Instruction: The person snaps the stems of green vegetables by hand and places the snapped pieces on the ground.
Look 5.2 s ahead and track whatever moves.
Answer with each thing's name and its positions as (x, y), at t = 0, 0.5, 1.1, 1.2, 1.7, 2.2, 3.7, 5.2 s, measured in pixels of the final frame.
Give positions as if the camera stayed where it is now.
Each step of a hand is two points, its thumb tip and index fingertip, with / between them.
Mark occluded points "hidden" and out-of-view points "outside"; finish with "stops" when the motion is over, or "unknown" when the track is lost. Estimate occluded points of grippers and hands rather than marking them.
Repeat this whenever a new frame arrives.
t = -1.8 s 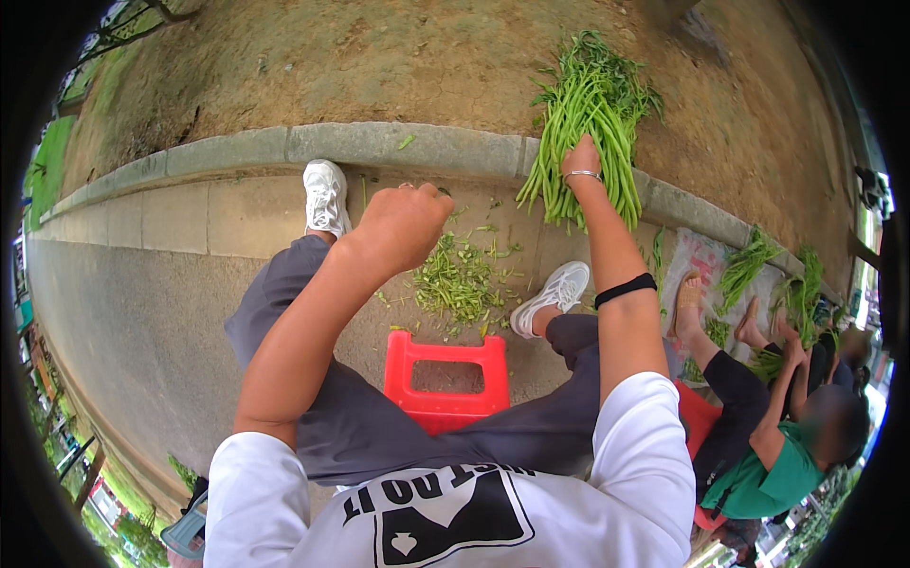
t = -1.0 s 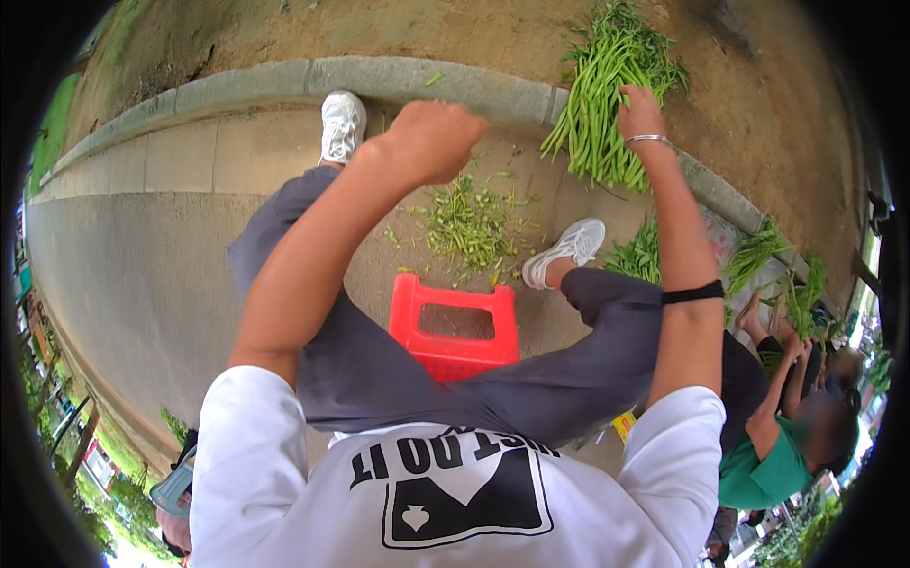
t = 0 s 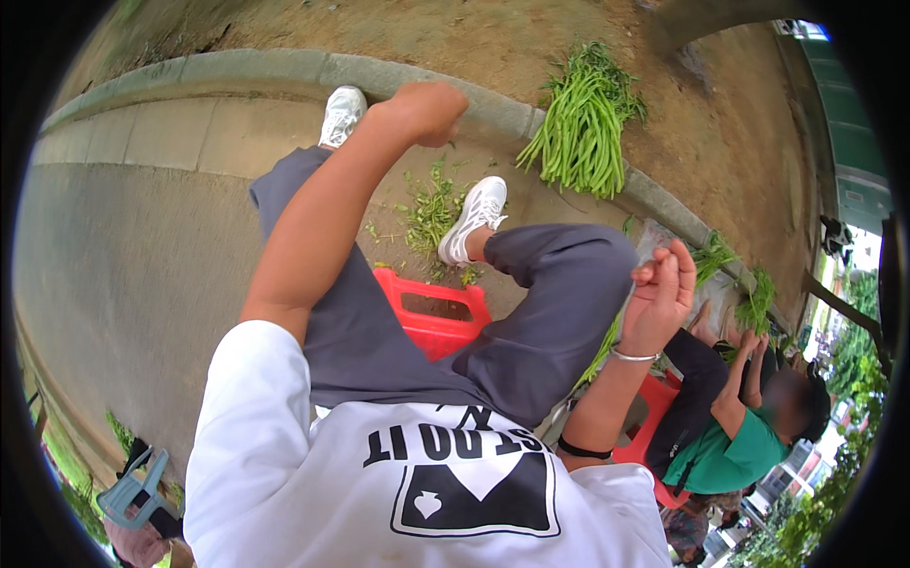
large bundle of leafy green stems: (584, 122) (584, 122) (591, 124) (588, 119) (588, 119) (574, 122) (562, 270) (560, 265)
left hand: (447, 128)/(447, 116) (554, 138)/(516, 122) (588, 141)/(556, 142) (585, 136)/(554, 142) (590, 139)/(580, 134) (584, 142)/(577, 139) (509, 315)/(493, 308) (448, 200)/(434, 197)
right hand: (672, 260)/(676, 241) (661, 158)/(645, 167) (631, 145)/(606, 148) (633, 138)/(603, 141) (612, 136)/(592, 145) (588, 140)/(574, 151) (518, 352)/(537, 344) (500, 227)/(504, 220)

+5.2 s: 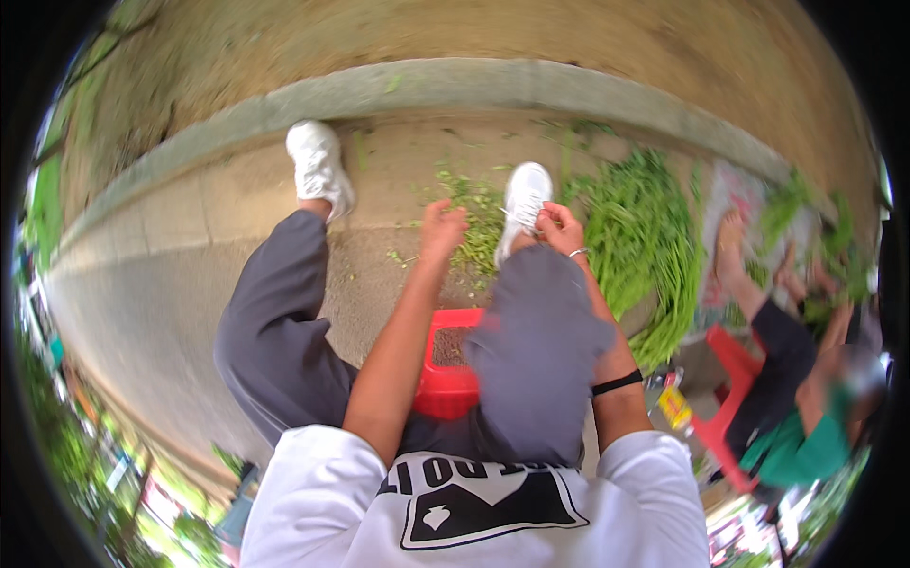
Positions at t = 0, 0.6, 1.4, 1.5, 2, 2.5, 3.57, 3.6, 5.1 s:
large bundle of leafy green stems: (626, 234) (626, 234) (626, 234) (620, 252) (626, 254) (620, 256) (645, 274) (646, 274) (738, 339)
left hand: (464, 210)/(450, 204) (743, 397)/(755, 364) (563, 271)/(521, 271) (573, 273)/(534, 278) (595, 289)/(571, 287) (582, 276)/(564, 285) (609, 268)/(599, 279) (613, 273)/(599, 278) (789, 349)/(776, 297)
right hand: (539, 217)/(543, 205) (593, 342)/(595, 335) (601, 306)/(606, 300) (601, 306)/(603, 301) (598, 301)/(598, 306) (598, 298)/(571, 299) (623, 316)/(610, 300) (625, 315)/(612, 301) (770, 372)/(762, 329)

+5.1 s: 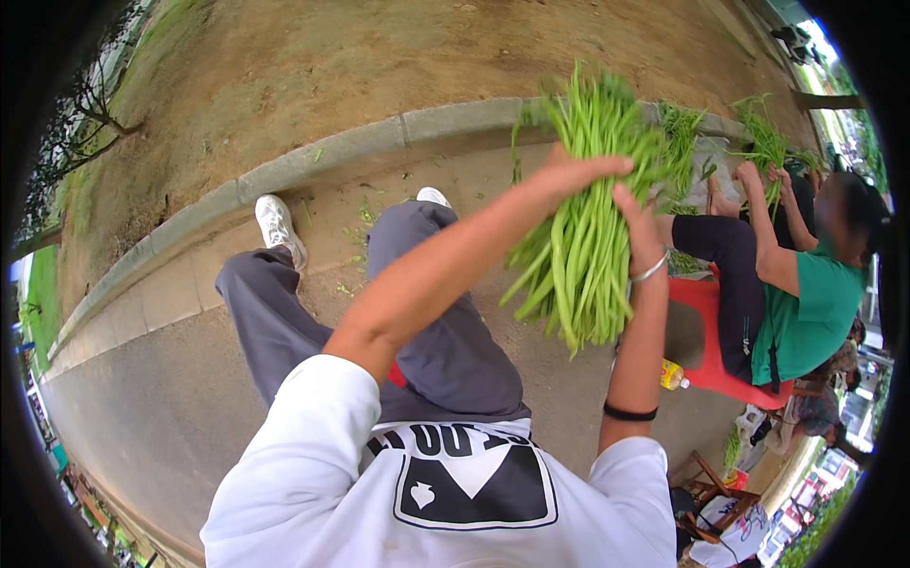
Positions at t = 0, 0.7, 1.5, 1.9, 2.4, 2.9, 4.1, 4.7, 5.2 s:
large bundle of leafy green stems: (589, 199) (373, 110) (370, 145) (371, 141) (377, 148) (361, 142) (375, 135) stops
single thin green stem: hidden hidden (499, 161) (499, 161) (499, 161) (499, 161) (499, 161) (519, 184) (378, 70)
left hand: (621, 164)/(602, 152) (372, 80)/(368, 93) (372, 142)/(355, 143) (372, 137)/(354, 136) (379, 166)/(353, 158) (361, 155)/(337, 148) (375, 117)/(330, 115) (388, 131)/(341, 111) (357, 123)/(315, 136)
right hand: (618, 190)/(605, 179) (367, 95)/(371, 105) (371, 158)/(383, 137) (370, 158)/(384, 132) (377, 183)/(394, 152) (361, 174)/(377, 142) (520, 195)/(528, 199) (541, 251)/(547, 253) (413, 124)/(422, 118)

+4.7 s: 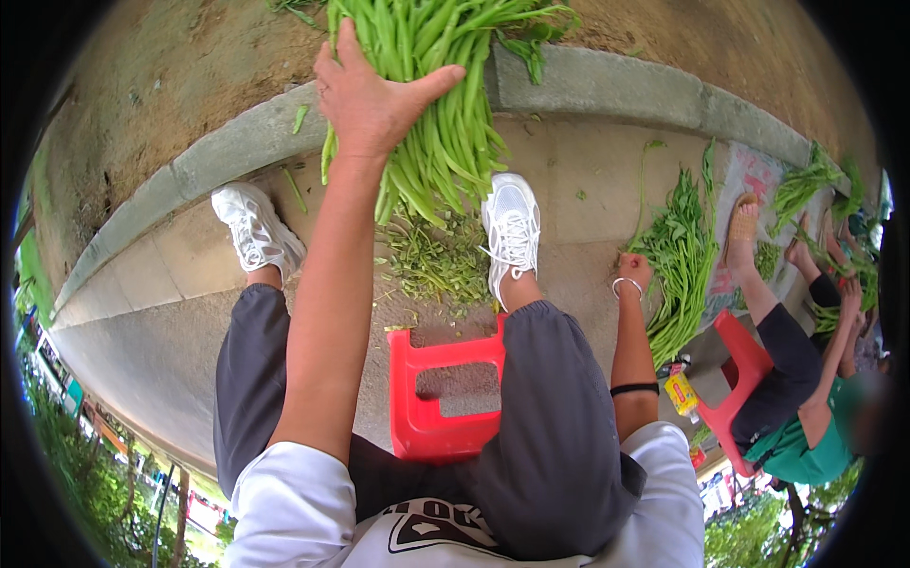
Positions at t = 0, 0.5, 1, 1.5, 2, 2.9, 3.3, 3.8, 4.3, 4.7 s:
large bundle of leafy green stems: (424, 78) (414, 67) (415, 71) (390, 105) (398, 107) (397, 99) stops
single thin green stem: (641, 196) outside (454, 23) hidden hidden hidden hidden hidden hidden hidden
left hand: (454, 78)/(341, 23) (380, 64)/(288, 74) (390, 65)/(342, 80) (396, 168)/(352, 139) (408, 190)/(345, 150) (507, 371)/(503, 344) (450, 422)/(443, 398) (449, 390)/(443, 365) (451, 395)/(443, 369) (398, 364)/(386, 322)
right hand: (622, 254)/(627, 258) (527, 99)/(549, 83) (460, 103)/(487, 67) (405, 218)/(423, 129) (423, 217)/(449, 126) (590, 339)/(603, 311) (637, 390)/(643, 378) (629, 543)/(641, 538) (518, 465)/(520, 459) (484, 432)/(486, 416)

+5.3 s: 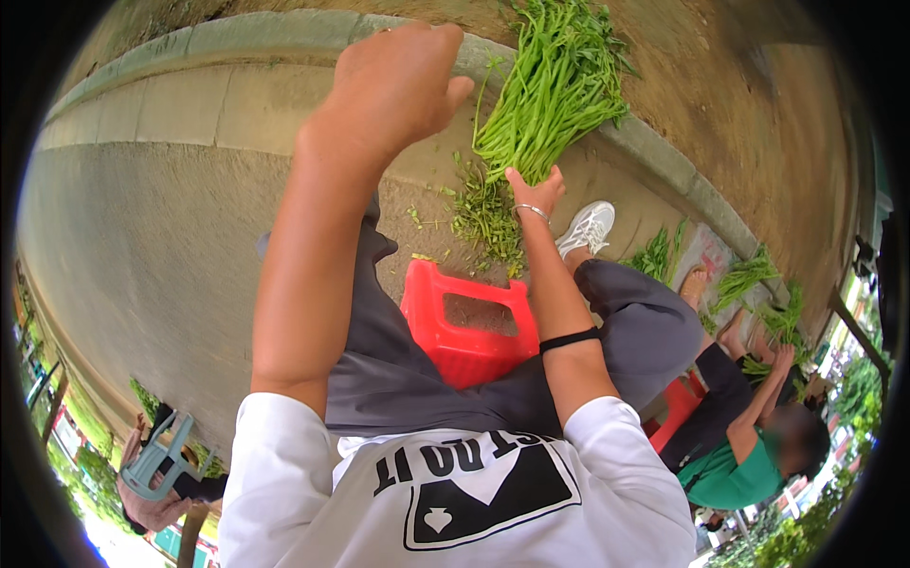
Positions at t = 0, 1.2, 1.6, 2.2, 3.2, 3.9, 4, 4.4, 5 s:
small handful of green stems: hidden hidden (542, 151) (544, 164) (611, 85) (485, 23) (482, 19) (551, 38) (618, 149)
left hand: (466, 82)/(448, 49) (532, 113)/(523, 89) (526, 110)/(517, 86) (525, 112)/(515, 85) (631, 110)/(610, 113) outside outside (613, 40)/(606, 53) (650, 157)/(634, 167)
right hand: (509, 169)/(556, 169) (525, 158)/(556, 160) (527, 158)/(545, 165) (537, 156)/(538, 163) (575, 142)/(573, 101) (504, 232)/(520, 224) (507, 232)/(523, 226) (532, 192)/(533, 190) (680, 158)/(685, 152)

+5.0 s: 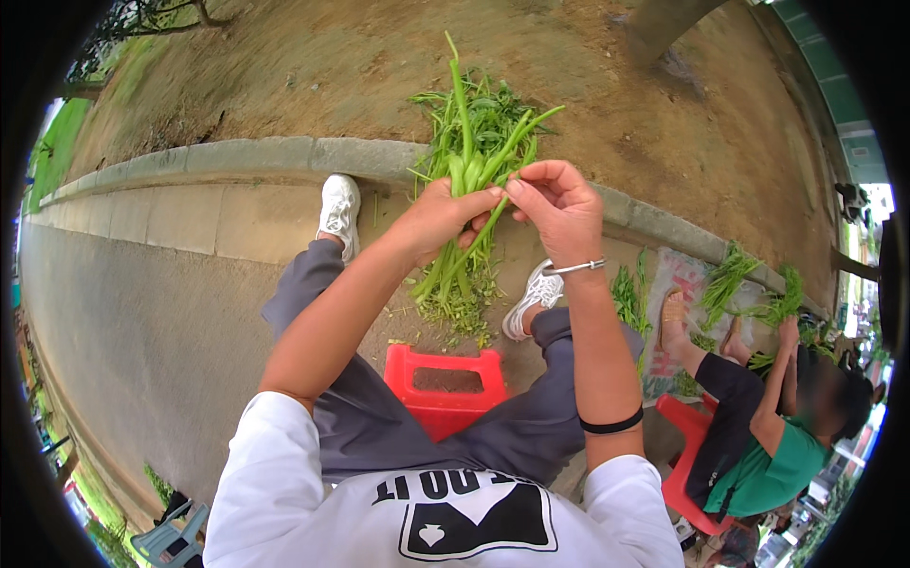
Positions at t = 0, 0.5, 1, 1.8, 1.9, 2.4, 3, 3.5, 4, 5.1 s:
small handful of green stems: (469, 196) (492, 190) (492, 190) (489, 216) (482, 215) (476, 208) (466, 191) (466, 187) (457, 179) (433, 161)
left hand: (501, 192)/(495, 205) (527, 195)/(530, 201) (517, 184)/(522, 199) (492, 245)/(488, 236) (494, 241)/(488, 236) (503, 231)/(496, 240) (476, 180)/(489, 196) (475, 174)/(488, 189) (463, 162)/(476, 177) (435, 134)/(447, 146)
right hand: (518, 181)/(526, 174) (535, 165)/(546, 154) (530, 173)/(536, 159) (596, 165)/(593, 147) (597, 166)/(593, 154) (660, 153)/(651, 148) (586, 192)/(580, 192) (571, 189)/(574, 167) (542, 198)/(538, 190) (556, 237)/(546, 224)

